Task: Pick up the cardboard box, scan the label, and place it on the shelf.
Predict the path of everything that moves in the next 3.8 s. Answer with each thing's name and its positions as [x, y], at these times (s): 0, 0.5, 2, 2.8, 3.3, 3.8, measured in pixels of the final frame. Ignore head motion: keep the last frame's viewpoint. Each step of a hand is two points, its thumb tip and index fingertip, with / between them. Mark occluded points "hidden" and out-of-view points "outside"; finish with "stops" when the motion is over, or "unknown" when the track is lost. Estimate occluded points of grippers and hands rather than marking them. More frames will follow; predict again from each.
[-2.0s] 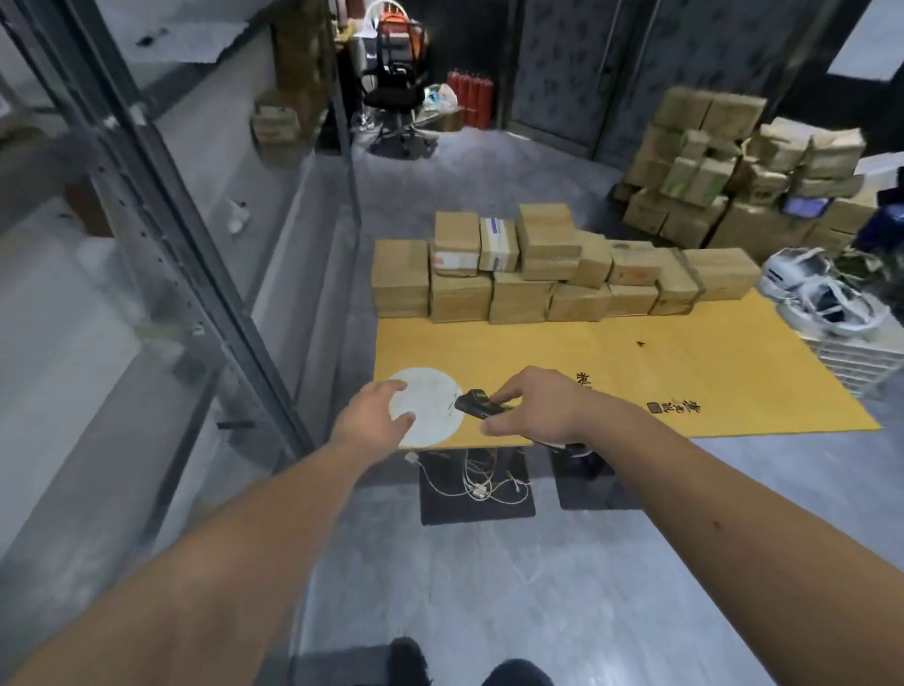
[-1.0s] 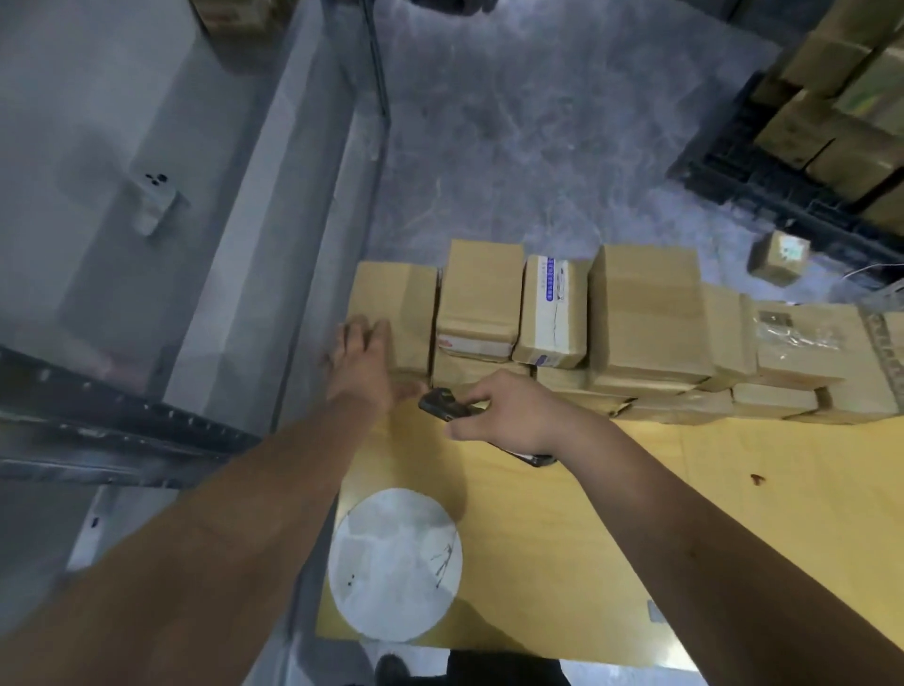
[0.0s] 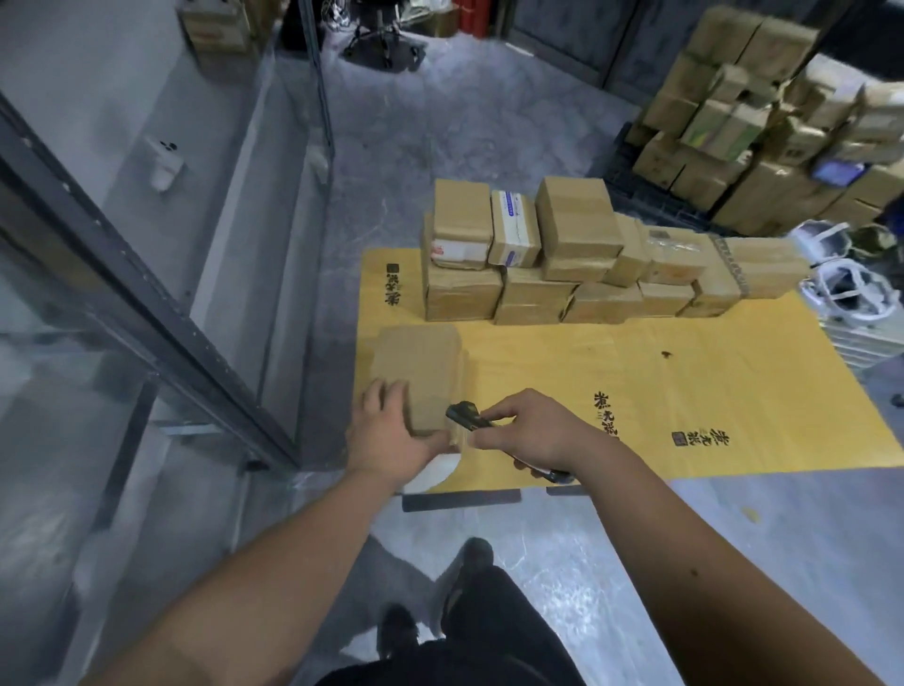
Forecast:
black handheld barcode scanner: [472, 419] [545, 424] [503, 482] [487, 487] outside hidden
medium cardboard box with white label: [417, 376] [490, 380] [442, 399] [412, 403] outside hidden
left hand: [448, 432]/[402, 381] [465, 397]/[456, 387] [446, 444]/[408, 415] [421, 452]/[389, 428] outside unknown
right hand: [469, 431]/[475, 424] [544, 437]/[546, 425] [508, 497]/[521, 502] [488, 509]/[491, 501] outside unknown

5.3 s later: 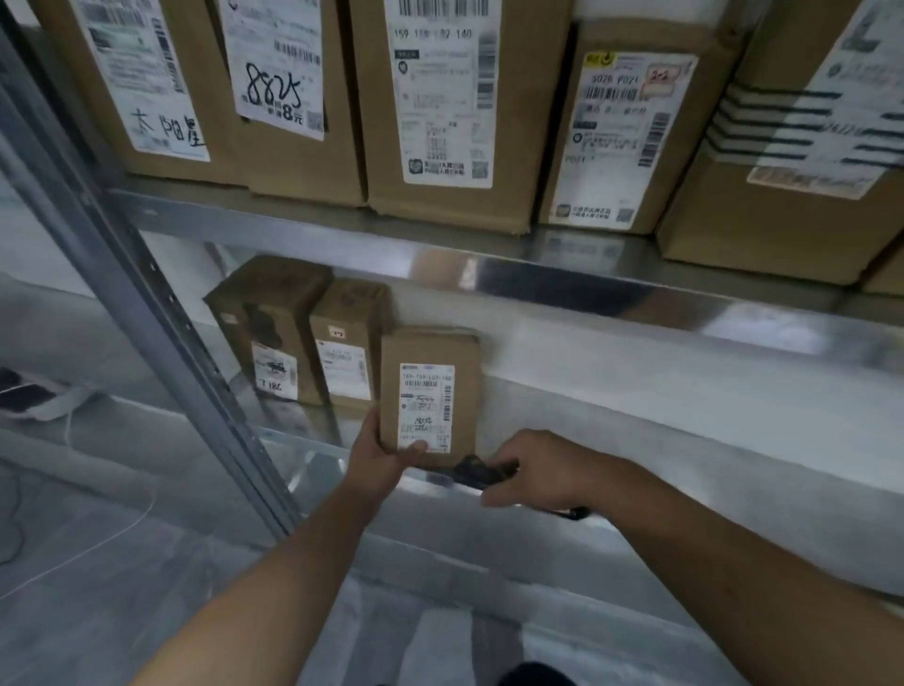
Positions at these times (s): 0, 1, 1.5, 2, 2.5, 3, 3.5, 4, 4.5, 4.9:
black handheld barcode scanner: [479, 474] [461, 489] [474, 482] [487, 493] [664, 655] outside hidden hidden hidden hidden
medium cardboard box with white label: [429, 396] [414, 370] [415, 355] [413, 360] [413, 360] hidden hidden hidden hidden hidden
left hand: [423, 451]/[400, 412] [464, 425]/[363, 409] [464, 400]/[363, 394] [471, 432]/[422, 430] [671, 561]/[638, 488] outside outside unknown
right hand: [479, 493]/[490, 489] [458, 509]/[478, 510] [471, 501]/[489, 502] [481, 517]/[506, 523] outside outside unknown

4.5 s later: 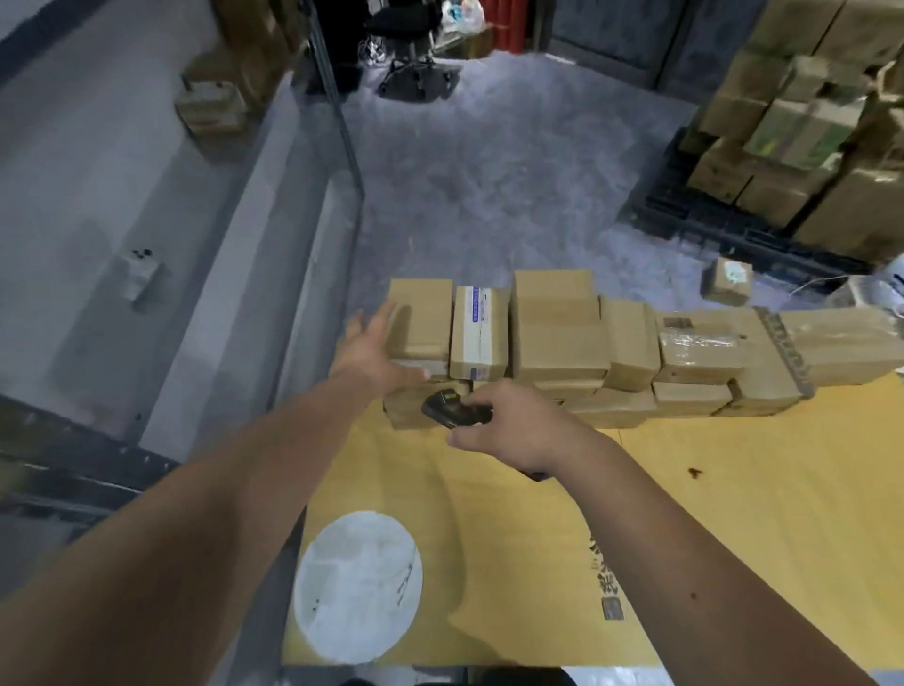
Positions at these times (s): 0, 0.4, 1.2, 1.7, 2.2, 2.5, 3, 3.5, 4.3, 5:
black handheld barcode scanner: [449, 410] [451, 382] [377, 583] [383, 654] [377, 669] [370, 685] outside [406, 657] [411, 655] outside
small cardboard box with red-and-white tape: [420, 325] [418, 324] [342, 536] [360, 556] [367, 560] [352, 555] [394, 567] [410, 527] [402, 531] [393, 547]
left hand: [430, 376]/[389, 297] [431, 371]/[396, 290] [362, 609]/[316, 510] [402, 621]/[336, 539] [313, 590]/[325, 548] [306, 585]/[322, 580] [396, 625]/[371, 521] [398, 554]/[381, 510] [396, 562]/[387, 533] [389, 580]/[354, 520]
right hand: [447, 434]/[459, 432] [451, 403]/[459, 400] [373, 614]/[390, 594] outside/[396, 646] outside/[392, 648] outside outside [394, 685]/[414, 679] [402, 675]/outside outside

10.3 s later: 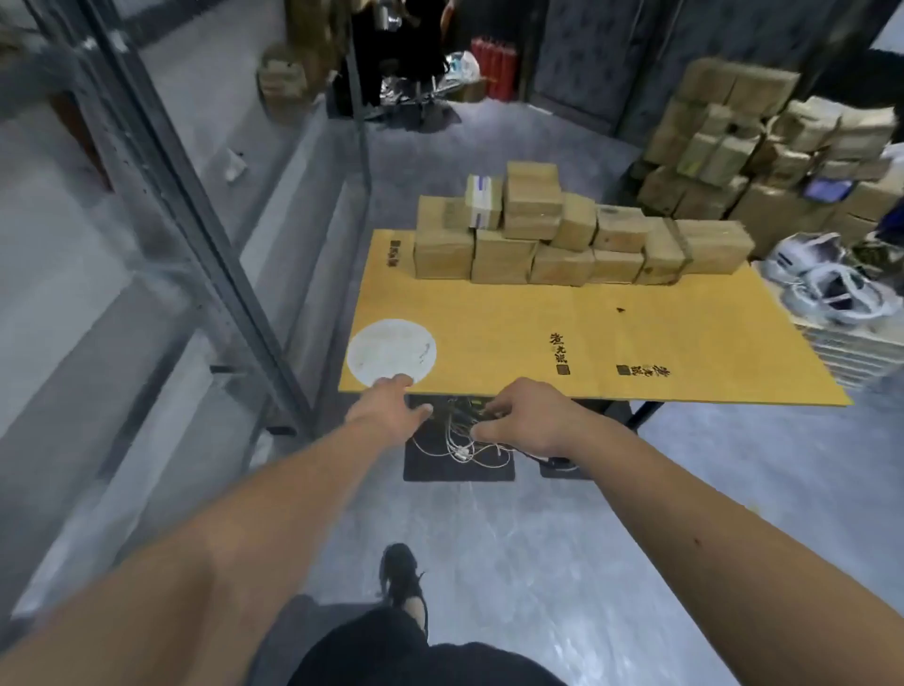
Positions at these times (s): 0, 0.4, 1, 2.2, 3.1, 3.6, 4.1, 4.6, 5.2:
black handheld barcode scanner: [470, 413] [487, 277] [522, 204] [438, 322] [420, 335] [434, 325] [430, 322] [422, 338] [424, 318]
narrow cardboard box with blue-and-white tape: [483, 201] [483, 201] [489, 188] [410, 327] [402, 326] [417, 312] [416, 321] [411, 320] [408, 318]
left hand: [430, 405]/[409, 380] [452, 286]/[438, 272] [505, 216]/[480, 182] [414, 351]/[392, 330] [411, 352]/[386, 299] [417, 322]/[400, 306] [415, 336]/[403, 330] stops
right hand: [468, 430]/[498, 441] [480, 287]/[495, 298] [521, 210]/[528, 220] [435, 325]/[445, 331] [415, 341]/[429, 352] [428, 329]/[445, 345] [428, 332]/[446, 336] [420, 346]/[444, 354] [425, 325]/[450, 325]

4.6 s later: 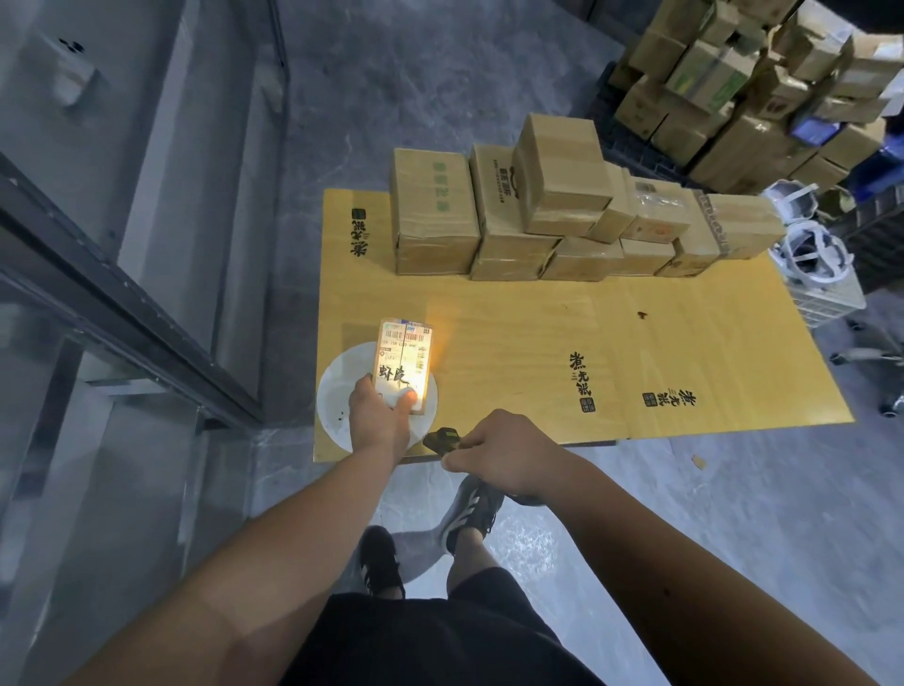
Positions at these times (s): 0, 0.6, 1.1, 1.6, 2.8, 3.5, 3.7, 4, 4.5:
black handheld barcode scanner: [445, 443] [453, 427] [450, 420] [331, 538] hidden hidden hidden hidden hidden
narrow cardboard box with blue-and-white tape: [403, 364] [399, 363] [383, 361] [231, 505] hidden hidden hidden hidden hidden
left hand: [408, 393]/[381, 379] [408, 394]/[389, 376] [396, 392]/[373, 379] [281, 522]/[244, 528] unknown
right hand: [445, 458]/[481, 471] [457, 441]/[492, 435] [458, 437]/[500, 445] [349, 551]/[396, 508] unknown

